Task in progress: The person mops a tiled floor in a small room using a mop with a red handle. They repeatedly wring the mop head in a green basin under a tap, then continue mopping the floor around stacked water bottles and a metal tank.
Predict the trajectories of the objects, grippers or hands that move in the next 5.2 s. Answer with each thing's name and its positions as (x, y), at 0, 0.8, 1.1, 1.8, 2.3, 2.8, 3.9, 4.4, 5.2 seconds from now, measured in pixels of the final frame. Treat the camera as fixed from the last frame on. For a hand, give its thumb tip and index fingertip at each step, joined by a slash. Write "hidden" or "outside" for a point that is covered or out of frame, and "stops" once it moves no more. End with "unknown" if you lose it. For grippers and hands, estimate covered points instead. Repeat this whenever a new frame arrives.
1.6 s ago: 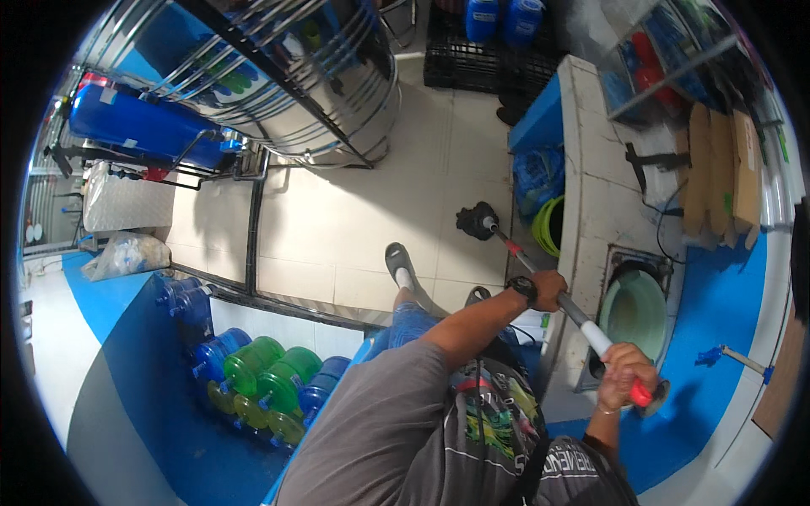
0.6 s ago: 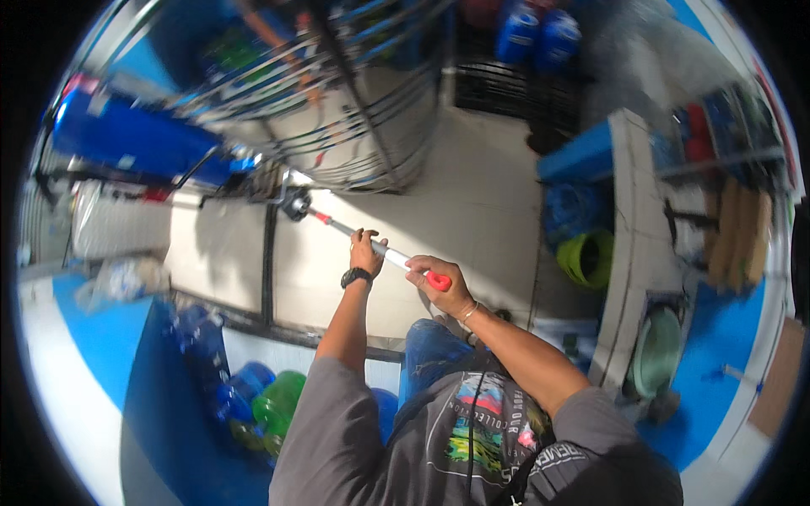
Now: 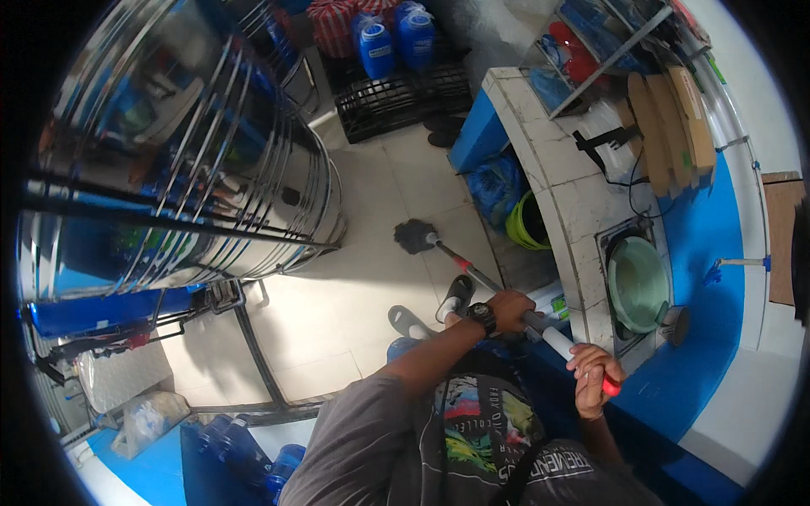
mop with red and grey handle: (496, 290) (442, 180) (400, 155) (345, 107) (420, 186) (526, 287) (504, 310) (520, 398) (415, 215)
left hand: (527, 326)/(529, 314) (456, 206)/(451, 203) (418, 179)/(412, 176) (364, 132)/(356, 128) (450, 219)/(439, 216) (530, 338)/(527, 327) (504, 349)/(505, 341) (499, 421)/(502, 419) (429, 241)/(428, 235)
right hand: (597, 369)/(587, 374) (514, 210)/(511, 214) (444, 193)/(449, 184) (361, 126)/(364, 125) (484, 248)/(485, 249) (603, 369)/(597, 381) (545, 416)/(530, 417) (544, 477)/(534, 479) (494, 253)/(489, 267)

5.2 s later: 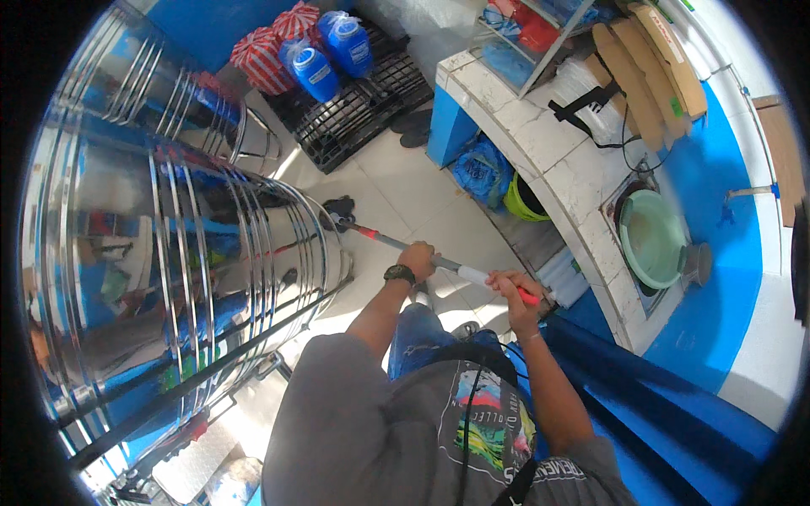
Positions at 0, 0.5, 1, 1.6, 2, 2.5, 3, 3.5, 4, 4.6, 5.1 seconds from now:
mop with red and grey handle: (415, 252) (481, 270) (580, 310) (425, 358) (358, 403) (390, 346) (396, 273) (456, 294) (522, 352) (649, 346) (716, 331)
left hand: (436, 264)/(434, 257) (512, 288)/(502, 283) (597, 322)/(594, 314) (451, 339)/(448, 323) (378, 376)/(373, 382) (418, 331)/(413, 339) (436, 265)/(426, 278) (509, 302)/(499, 299) (552, 362)/(543, 358) (746, 403)/(738, 382) (650, 320)/(650, 276)
right hand: (505, 280)/(503, 293) (592, 320)/(582, 323) (694, 337)/(689, 345) (507, 381)/(506, 382) (405, 438)/(412, 434) (435, 366)/(450, 369) (463, 301)/(487, 299) (567, 358)/(558, 378) (600, 399)/(602, 403) (578, 331)/(588, 312) unknown

